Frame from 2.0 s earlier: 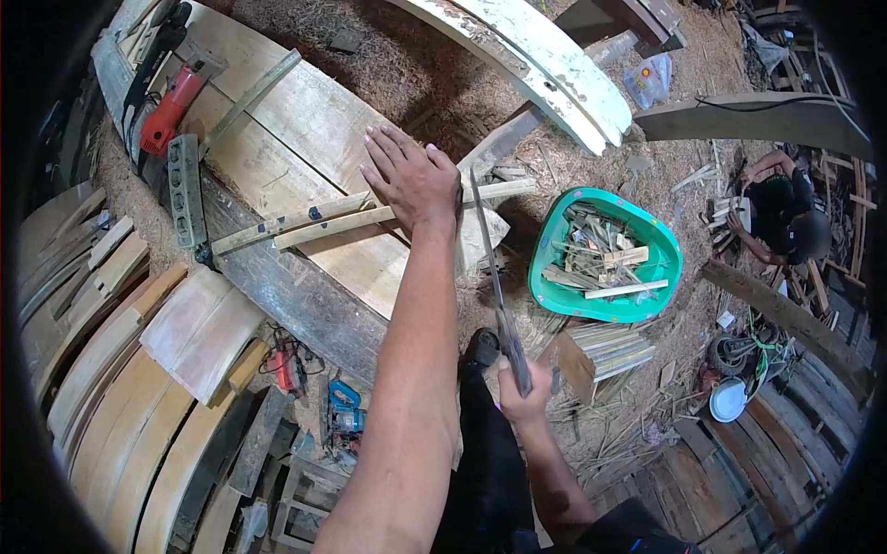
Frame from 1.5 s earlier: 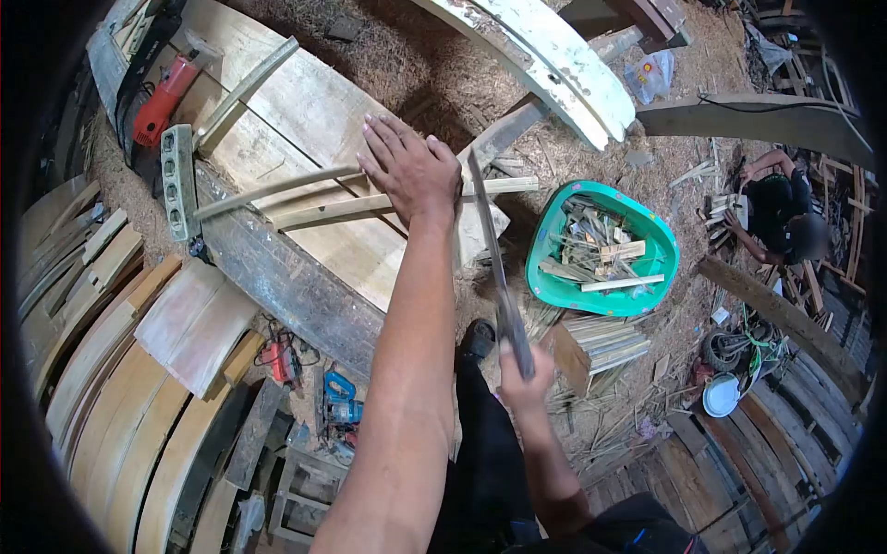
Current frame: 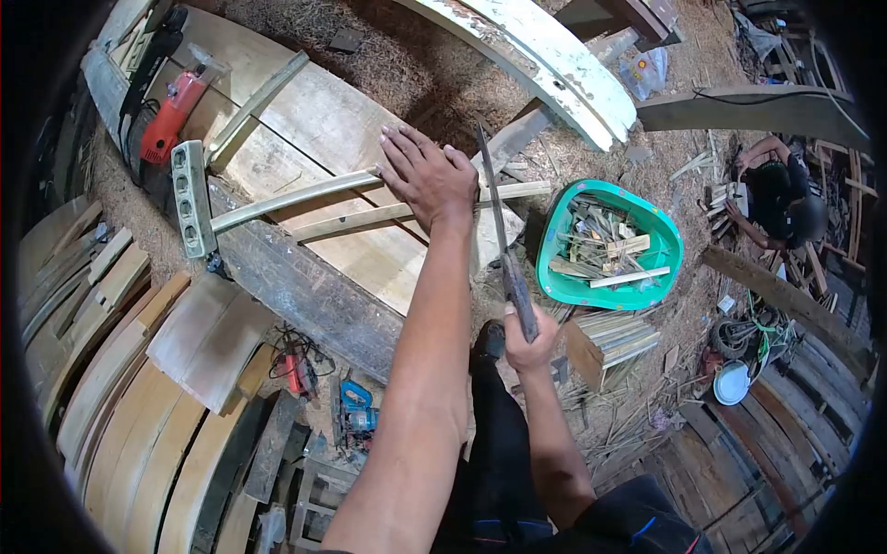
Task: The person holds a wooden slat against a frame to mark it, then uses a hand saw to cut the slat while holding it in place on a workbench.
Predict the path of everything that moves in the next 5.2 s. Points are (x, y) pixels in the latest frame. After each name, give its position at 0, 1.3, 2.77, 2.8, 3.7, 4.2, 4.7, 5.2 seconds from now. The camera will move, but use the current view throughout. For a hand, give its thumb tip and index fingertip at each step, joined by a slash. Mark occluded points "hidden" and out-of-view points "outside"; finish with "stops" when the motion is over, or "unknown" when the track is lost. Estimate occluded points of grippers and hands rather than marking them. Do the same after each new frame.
hand saw: (503, 247) (511, 236) (508, 233) (506, 234) (545, 320) (534, 309) (505, 284) (518, 304)
curved wooden slat: (402, 211) (401, 200) (402, 197) (402, 199) (421, 235) (415, 262) (405, 255) (406, 256)
left hand: (443, 147)/(398, 125) (437, 135)/(389, 112) (439, 135)/(392, 113) (438, 135)/(392, 113) (483, 229)/(494, 216) (474, 228)/(468, 213) (449, 197)/(420, 167) (464, 202)/(455, 196)
right hand: (511, 307)/(514, 321) (527, 296)/(529, 311) (517, 297)/(518, 305) (513, 293)/(514, 302) (540, 379)/(546, 391) (535, 363)/(540, 375) (512, 333)/(518, 343) (527, 356)/(534, 369)

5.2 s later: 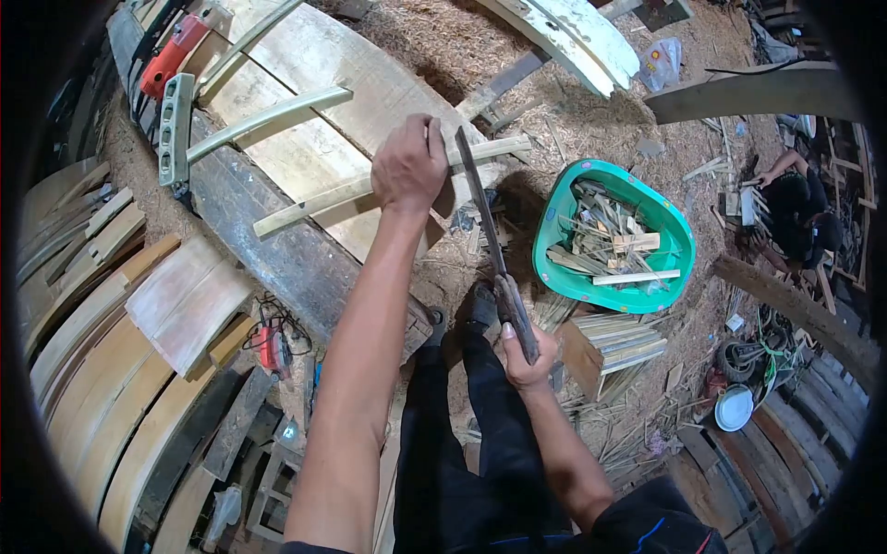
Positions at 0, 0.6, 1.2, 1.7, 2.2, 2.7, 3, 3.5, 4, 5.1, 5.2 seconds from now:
hand saw: (498, 260) (510, 206) (524, 198) (516, 221) (531, 235) (517, 206) (531, 243) (532, 245) (544, 244) (502, 165) (510, 170)
curved wooden slat: (366, 184) (381, 161) stops
left hand: (436, 127)/(428, 122) (435, 86)/(383, 67) unknown
right hand: (506, 326)/(513, 345) (520, 270)/(525, 289) (536, 271)/(536, 287) (530, 298)/(534, 318) (544, 307)/(548, 324) (533, 274)/(536, 290) (547, 322)/(551, 338) (542, 316)/(547, 337) (563, 330)/(558, 325) (521, 227)/(524, 250) (528, 243)/(533, 265)

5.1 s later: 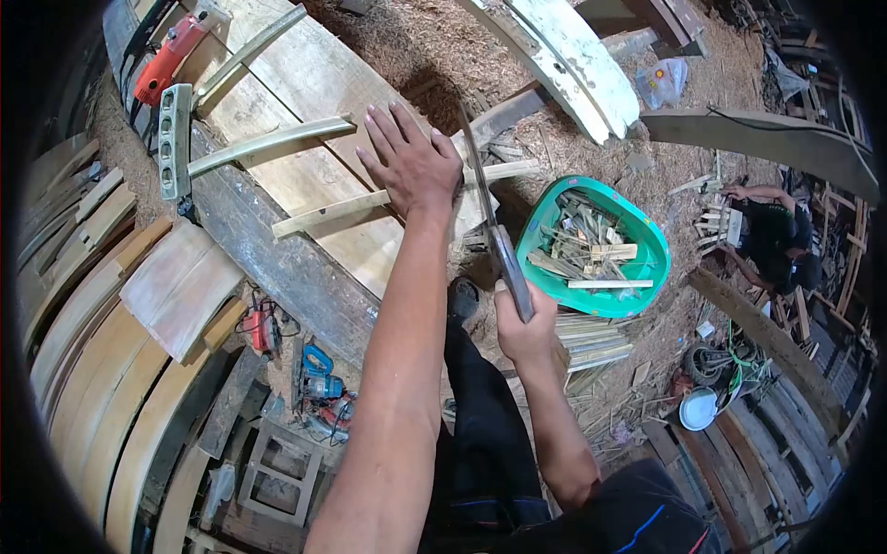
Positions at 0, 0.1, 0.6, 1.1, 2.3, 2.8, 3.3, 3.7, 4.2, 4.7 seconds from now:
hand saw: (492, 224) (498, 231) (510, 272) (513, 281) (501, 229) (536, 203) (503, 262) (507, 289) (492, 226) (492, 227)
right hand: (502, 283)/(502, 299) (506, 297)/(508, 314) (519, 339)/(519, 341) (518, 351)/(517, 356) (509, 292)/(507, 303) (524, 275)/(525, 292) (508, 328)/(512, 344) (513, 355)/(517, 367) (495, 291)/(497, 307) (494, 293)/(502, 311)

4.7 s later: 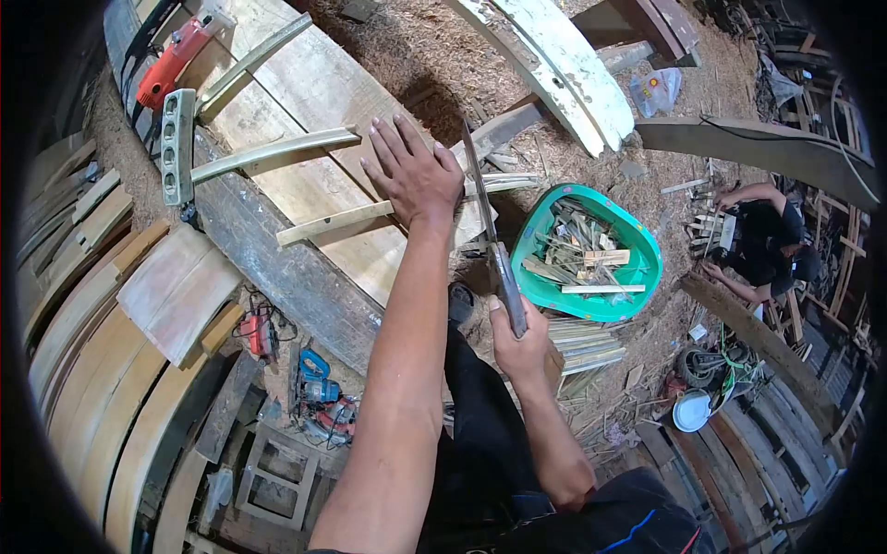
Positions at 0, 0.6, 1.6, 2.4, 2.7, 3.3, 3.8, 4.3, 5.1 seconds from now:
hand saw: (492, 238) (524, 234) (491, 259) (506, 283) (500, 245) (492, 231) (503, 240) (497, 278) (496, 279)
right hand: (495, 300)/(501, 318) (514, 287)/(514, 303) (495, 316)/(498, 328) (515, 347)/(518, 357) (505, 314)/(507, 326) (497, 292)/(504, 307) (501, 304)/(504, 320) (496, 333)/(500, 346) (502, 338)/(504, 346)

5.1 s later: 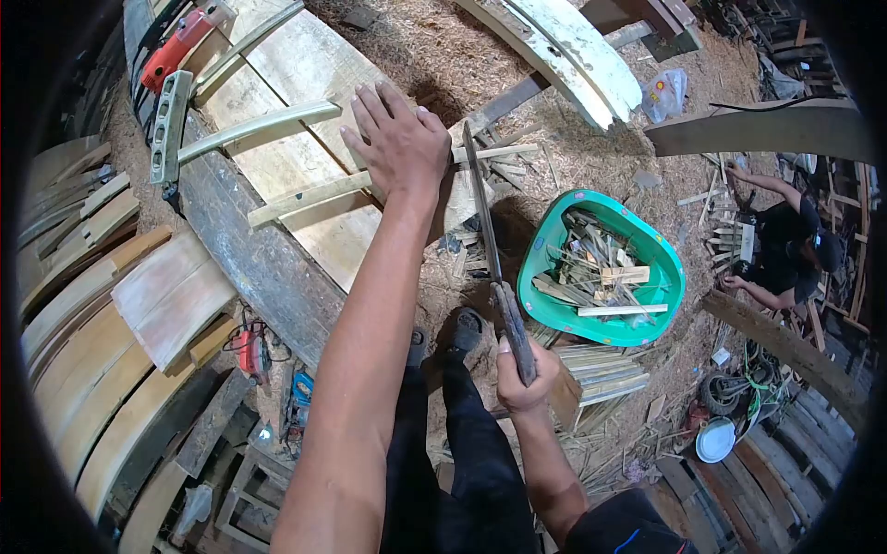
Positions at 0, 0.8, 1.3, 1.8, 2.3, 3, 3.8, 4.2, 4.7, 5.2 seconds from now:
hand saw: (495, 269) (491, 227) (506, 217) (485, 187) (491, 208) (487, 179) (486, 180) (536, 226) (493, 166) (373, 172)
curved wooden slat: (359, 181) (359, 183) (359, 174) (358, 176) (360, 172) (357, 174) (357, 174) (357, 174) (328, 197) (315, 206)
right hand: (503, 343)/(506, 356) (499, 289)/(498, 314) (557, 280)/(542, 323) (497, 259)/(504, 290) (510, 271)/(511, 301) (509, 263)/(507, 283) (511, 265)/(506, 292) (543, 304)/(539, 325) (466, 243)/(486, 261) (365, 256)/(370, 248)

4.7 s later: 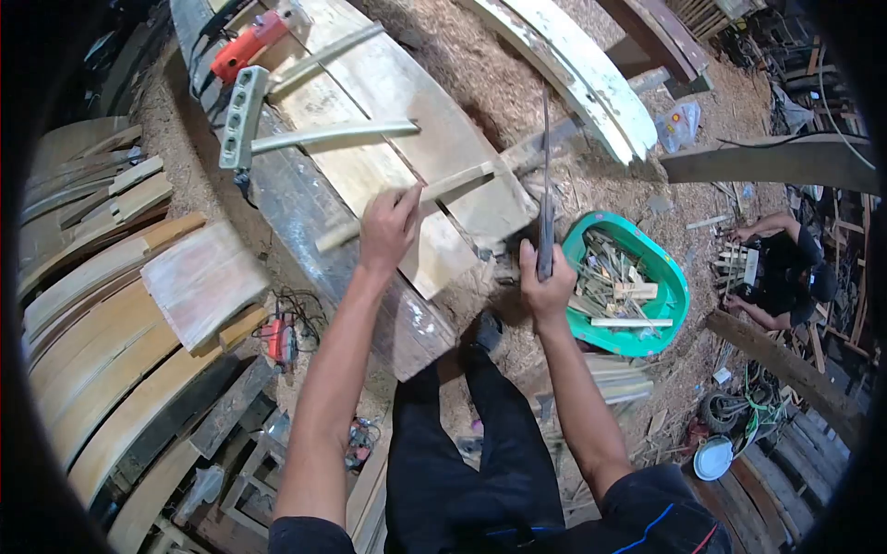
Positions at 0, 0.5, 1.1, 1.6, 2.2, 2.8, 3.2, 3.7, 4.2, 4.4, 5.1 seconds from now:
hand saw: (546, 191) (455, 187) (463, 195) (461, 201) (576, 176) (585, 217) (606, 237) (528, 272) (511, 278) (507, 251) (521, 269)
curved wooden slat: (407, 201) (395, 207) (373, 194) (368, 220) stops
curved wooden slat: (334, 132) (334, 132) (334, 132) (336, 132) (388, 201) (479, 320) (484, 315) (436, 260) (433, 265) (433, 265) (457, 246)
left hand: (416, 215)/(418, 193) (392, 219)/(389, 209) (366, 209)/(367, 190) (374, 137)/(374, 116) (446, 200)/(451, 185) (533, 320)/(534, 288) (528, 314)/(525, 281) (493, 230)/(487, 207) (489, 224)/(483, 202) (485, 223)/(479, 201) (506, 198)/(503, 164)
right hand: (523, 247)/(535, 261) (446, 251)/(444, 245) (445, 250)/(444, 242) (449, 259)/(445, 266) (517, 227)/(531, 231) (580, 279)/(562, 286) (594, 294)/(586, 299) (534, 324)/(525, 337) (508, 333)/(500, 340) (507, 303)/(499, 316) (518, 322)/(514, 339)

